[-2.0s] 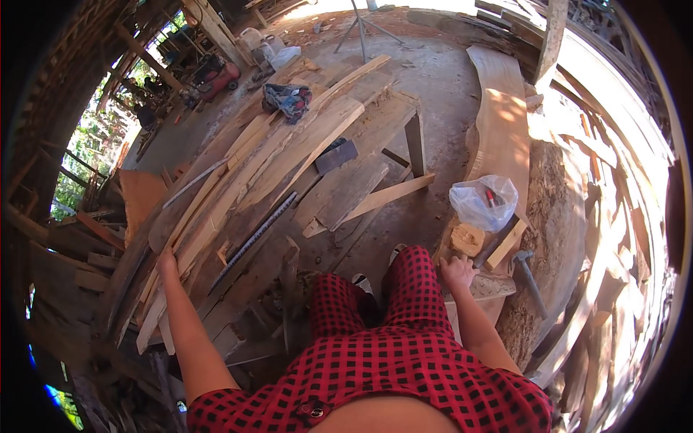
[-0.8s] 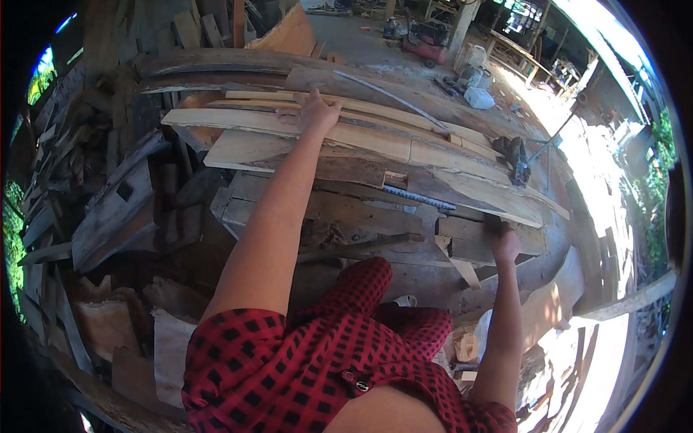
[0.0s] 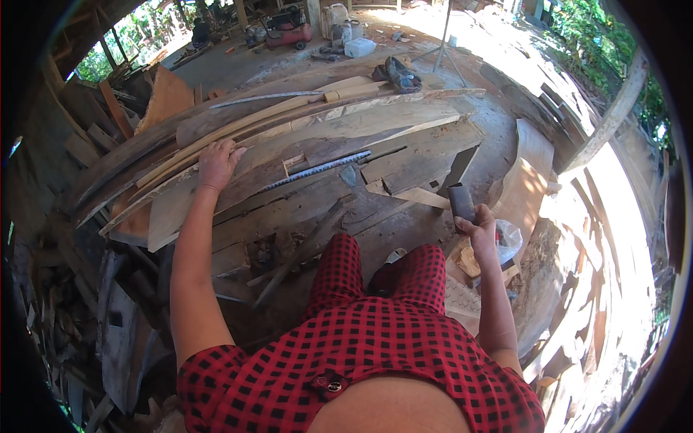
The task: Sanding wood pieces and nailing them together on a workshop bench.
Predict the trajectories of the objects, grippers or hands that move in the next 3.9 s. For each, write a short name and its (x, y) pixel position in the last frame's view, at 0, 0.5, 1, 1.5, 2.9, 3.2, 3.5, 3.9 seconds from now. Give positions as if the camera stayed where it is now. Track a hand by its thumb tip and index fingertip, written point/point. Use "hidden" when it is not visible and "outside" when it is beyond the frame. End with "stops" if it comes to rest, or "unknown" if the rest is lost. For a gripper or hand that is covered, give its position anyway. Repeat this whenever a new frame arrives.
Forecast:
long tapered plank with bark edge: (284, 128) (294, 170) (262, 188) (292, 181) (399, 21) (436, 43) (342, 69) (260, 177)
dark sandpaper sheet: (461, 204) (450, 181) (433, 142) (428, 148) hidden (598, 236) (531, 217) (364, 175)
left hand: (243, 150)/(232, 144) (254, 185)/(239, 174) (263, 207)/(252, 192) (229, 221)/(219, 184) outside outside (329, 24)/outside (317, 229)/(321, 165)
right hand: (458, 219)/(467, 214) (447, 193)/(441, 176) (429, 140)/(421, 137) (423, 141)/(417, 143) unknown

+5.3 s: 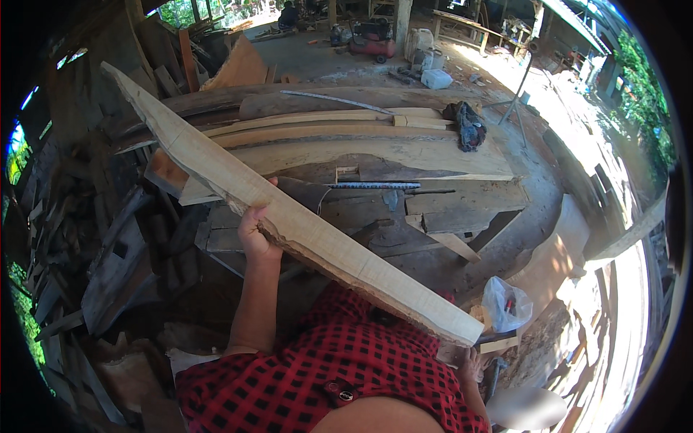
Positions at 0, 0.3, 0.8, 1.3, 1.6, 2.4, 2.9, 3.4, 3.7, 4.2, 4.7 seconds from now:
long tapered plank with bark edge: (276, 213) (283, 220) (312, 197) (332, 139) (342, 145) (330, 149) (315, 132) (341, 134) (371, 142) stops
dark sandpaper sheet: (303, 195) (273, 185) hidden hidden hidden hidden (314, 149) (306, 146) (344, 157) hidden hidden
left hand: (261, 209)/(264, 181) (238, 205)/(238, 180) (227, 182)/(228, 168) (280, 122)/(274, 129) (288, 129)/(285, 134) (291, 134)/(293, 140) (300, 141)/(299, 143) (292, 149)/(275, 134) (352, 188)/(341, 154) (456, 331)/(457, 314) (442, 339)/(449, 310)
right hand: (446, 370)/(467, 344) (448, 366)/(469, 341) (449, 370)/(470, 344) (445, 372)/(468, 348) (448, 369)/(469, 346) (437, 193)/(428, 156) (421, 161)/(423, 130) (421, 164)/(433, 133) (500, 293)/(517, 271) (452, 394)/(478, 384) (451, 368)/(469, 369)

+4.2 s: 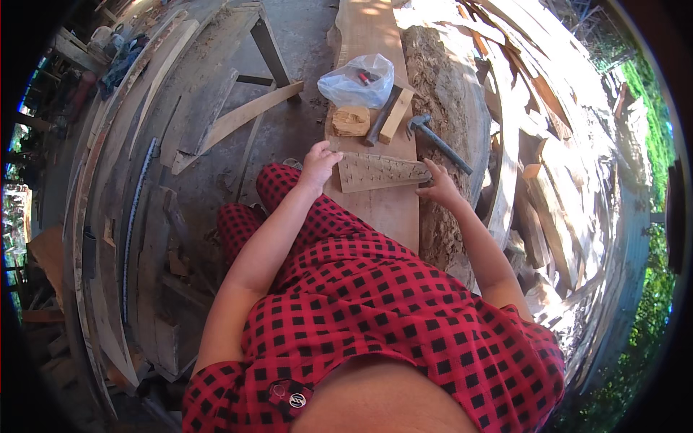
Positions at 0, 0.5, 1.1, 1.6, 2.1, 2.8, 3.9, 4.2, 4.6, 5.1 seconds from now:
short wood wedge studded with nails: (381, 171) (359, 159) stops
metal claw hammer: (436, 141) (436, 141) (431, 137) (422, 134) (424, 143) (402, 149) (413, 145) (417, 149) (429, 161) (389, 178)
left hand: (341, 158)/(326, 145) (346, 172)/(321, 147) (352, 180)/(330, 140) (355, 172)/(340, 149) (354, 168)/(338, 145) stops
right hand: (420, 191)/(428, 159) (390, 177)/(404, 157) (446, 156)/(449, 144) (439, 128)/(430, 132) (426, 131)/(434, 133) (389, 138)/(402, 138) (425, 120)/(427, 126) (434, 117)/(434, 124) (473, 120)/(466, 131) (377, 168)/(389, 176)

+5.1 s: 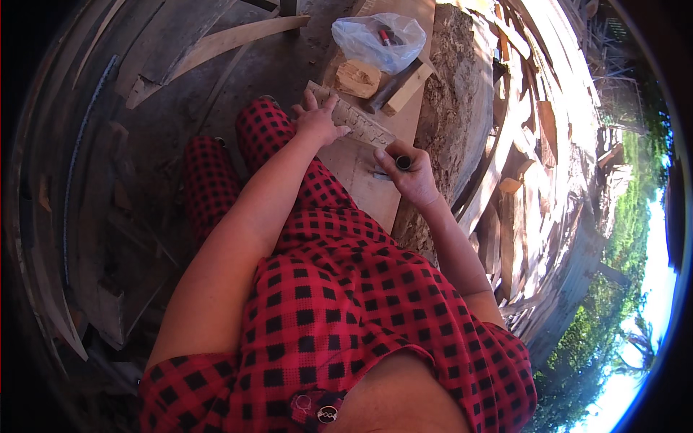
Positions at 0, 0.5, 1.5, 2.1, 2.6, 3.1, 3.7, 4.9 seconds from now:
metal claw hammer: (395, 168) (413, 162) (424, 139) (398, 166) (371, 160) (366, 166) (409, 133) (428, 166)
right hand: (382, 149)/(390, 160) (403, 115)/(407, 134) (457, 109)/(450, 121) (394, 142)/(396, 154) (341, 154)/(362, 159) (337, 140)/(354, 145) (393, 73)/(396, 92) (497, 133)/(481, 143)

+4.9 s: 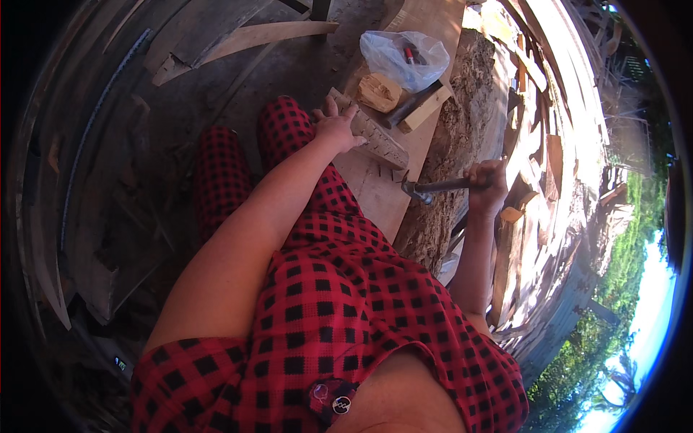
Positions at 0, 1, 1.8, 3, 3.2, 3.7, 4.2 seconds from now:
short wood wedge studded with nails: (370, 131) (368, 128) (369, 128) (372, 132) (356, 131) (363, 134) hidden
metal claw hammer: (436, 186) (398, 176) (387, 169) (402, 156) (392, 111) (420, 154) (445, 169)
right hand: (507, 162)/(490, 170) (392, 146)/(397, 156) (371, 154)/(393, 162) (378, 109)/(391, 122) (367, 98)/(377, 109) (359, 101)/(375, 108) (484, 141)/(478, 152)

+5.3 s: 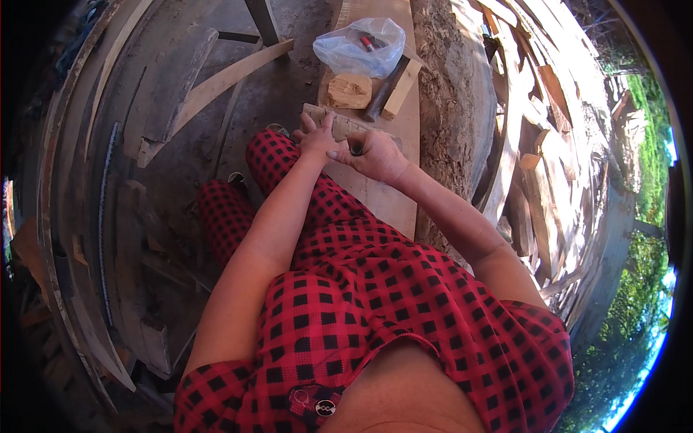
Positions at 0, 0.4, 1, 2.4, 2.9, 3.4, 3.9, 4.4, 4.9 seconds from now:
metal claw hammer: (356, 146) (405, 156) (386, 128) (380, 121) (394, 122) (408, 126) (418, 145) (378, 164) (379, 165)
right hand: (330, 155)/(358, 154) (362, 100)/(379, 120) (335, 75)/(355, 90) (350, 84)/(362, 96) (405, 83)/(406, 100) (468, 87)/(457, 102) (476, 95)/(463, 113) (354, 147)/(372, 152) (348, 147)/(369, 148)

